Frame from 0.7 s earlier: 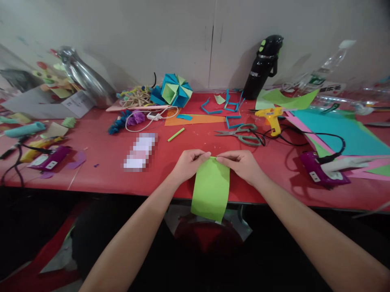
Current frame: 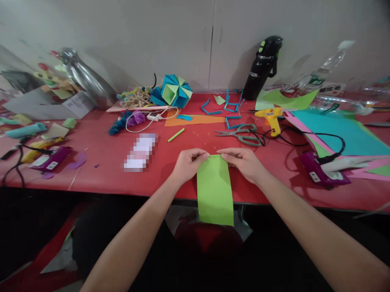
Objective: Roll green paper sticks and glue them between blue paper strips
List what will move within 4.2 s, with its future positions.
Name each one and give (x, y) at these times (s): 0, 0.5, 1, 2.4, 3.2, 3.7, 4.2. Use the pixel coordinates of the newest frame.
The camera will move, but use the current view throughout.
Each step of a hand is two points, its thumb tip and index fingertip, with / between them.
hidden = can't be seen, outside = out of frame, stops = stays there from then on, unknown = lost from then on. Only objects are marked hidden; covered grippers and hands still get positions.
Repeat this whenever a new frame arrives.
left hand: (209, 155)/(209, 157) (212, 158)/(212, 158) (212, 160)/(212, 158) (204, 151)/(207, 149) (207, 156)/(211, 155) stops

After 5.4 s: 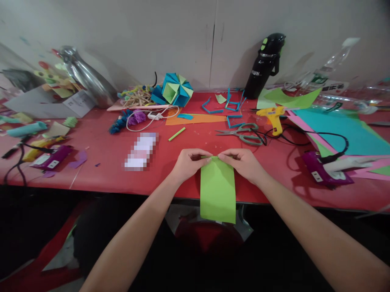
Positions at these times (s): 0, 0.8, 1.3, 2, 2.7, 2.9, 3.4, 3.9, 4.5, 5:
light green paper strip: (218, 191) (220, 189) (223, 188) (217, 186) (206, 204) (204, 204) (200, 193) (204, 196) (217, 215) (213, 180)
left hand: (213, 159)/(213, 156) (214, 162)/(215, 157) (213, 161)/(214, 156) (205, 160)/(221, 157) (211, 162)/(226, 165) (211, 162)/(224, 165) (193, 147)/(219, 157) (204, 153)/(216, 164) (208, 177)/(214, 175) (206, 156)/(208, 157)
right hand: (219, 157)/(216, 158) (219, 159)/(216, 159) (219, 160)/(218, 157) (224, 166)/(223, 164) (222, 171)/(218, 170) (222, 171)/(217, 170) (202, 200)/(205, 176) (224, 165)/(218, 159) (221, 176)/(217, 177) (217, 157)/(214, 159)

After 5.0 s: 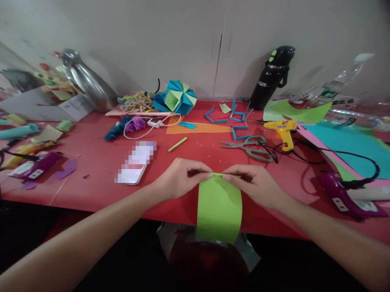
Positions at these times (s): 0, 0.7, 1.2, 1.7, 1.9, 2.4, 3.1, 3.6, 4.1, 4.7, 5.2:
left hand: (211, 176)/(213, 177) (210, 172)/(209, 177) (213, 175)/(212, 177) (213, 175)/(214, 177) (210, 174)/(213, 174) (210, 173)/(213, 171) (209, 174)/(213, 171) (210, 173)/(211, 169) stops
right hand: (225, 178)/(221, 180) (221, 175)/(218, 179) (220, 174)/(217, 181) (218, 176)/(215, 179) (220, 174)/(215, 175) (221, 173)/(216, 173) (221, 175)/(217, 173) (221, 175)/(217, 171) (220, 172)/(217, 172) stops

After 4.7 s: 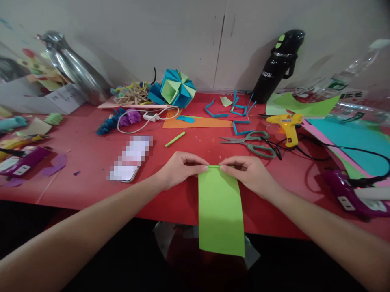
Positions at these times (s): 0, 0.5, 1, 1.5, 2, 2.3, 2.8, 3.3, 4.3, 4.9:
right hand: (221, 169)/(219, 167) (221, 168)/(218, 169) (221, 169)/(218, 169) (221, 170)/(216, 170) (223, 167)/(221, 175) (224, 167)/(225, 179) (223, 170)/(220, 173) (222, 172)/(218, 173) (222, 171)/(218, 171) (222, 171)/(219, 169)

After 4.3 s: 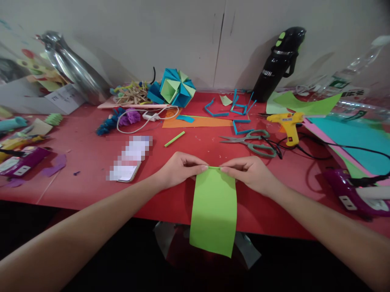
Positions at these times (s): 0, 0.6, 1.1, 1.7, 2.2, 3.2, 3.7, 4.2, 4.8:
light green paper strip: (214, 210) (215, 208) (213, 206) (217, 209) (214, 210) (217, 211) (214, 208) (220, 207) (220, 204)

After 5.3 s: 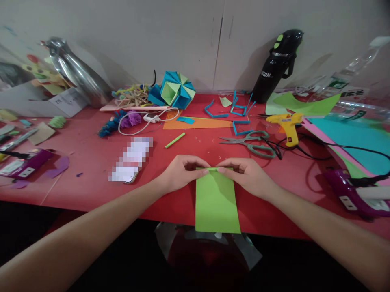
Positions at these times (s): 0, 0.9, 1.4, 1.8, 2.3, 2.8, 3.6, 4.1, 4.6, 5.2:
light green paper strip: (216, 200) (216, 197) (215, 191) (216, 187) (219, 184) (216, 179) (217, 176) (216, 173) (214, 172) (211, 178)
left hand: (209, 172)/(211, 170) (210, 173)/(211, 169) (210, 174)/(211, 172) (210, 170)/(212, 170) (210, 171)/(213, 168) (208, 169)/(209, 167) (209, 168)/(212, 168) (209, 169)/(212, 165) (209, 171)/(212, 167) (203, 169)/(220, 168)
right hand: (219, 171)/(216, 171) (219, 173)/(217, 173) (218, 174)/(215, 173) (219, 173)/(217, 172) (219, 172)/(216, 173) (220, 172)/(217, 169) (220, 172)/(218, 170) (220, 172)/(217, 171) (220, 172)/(217, 170) (225, 178)/(219, 171)

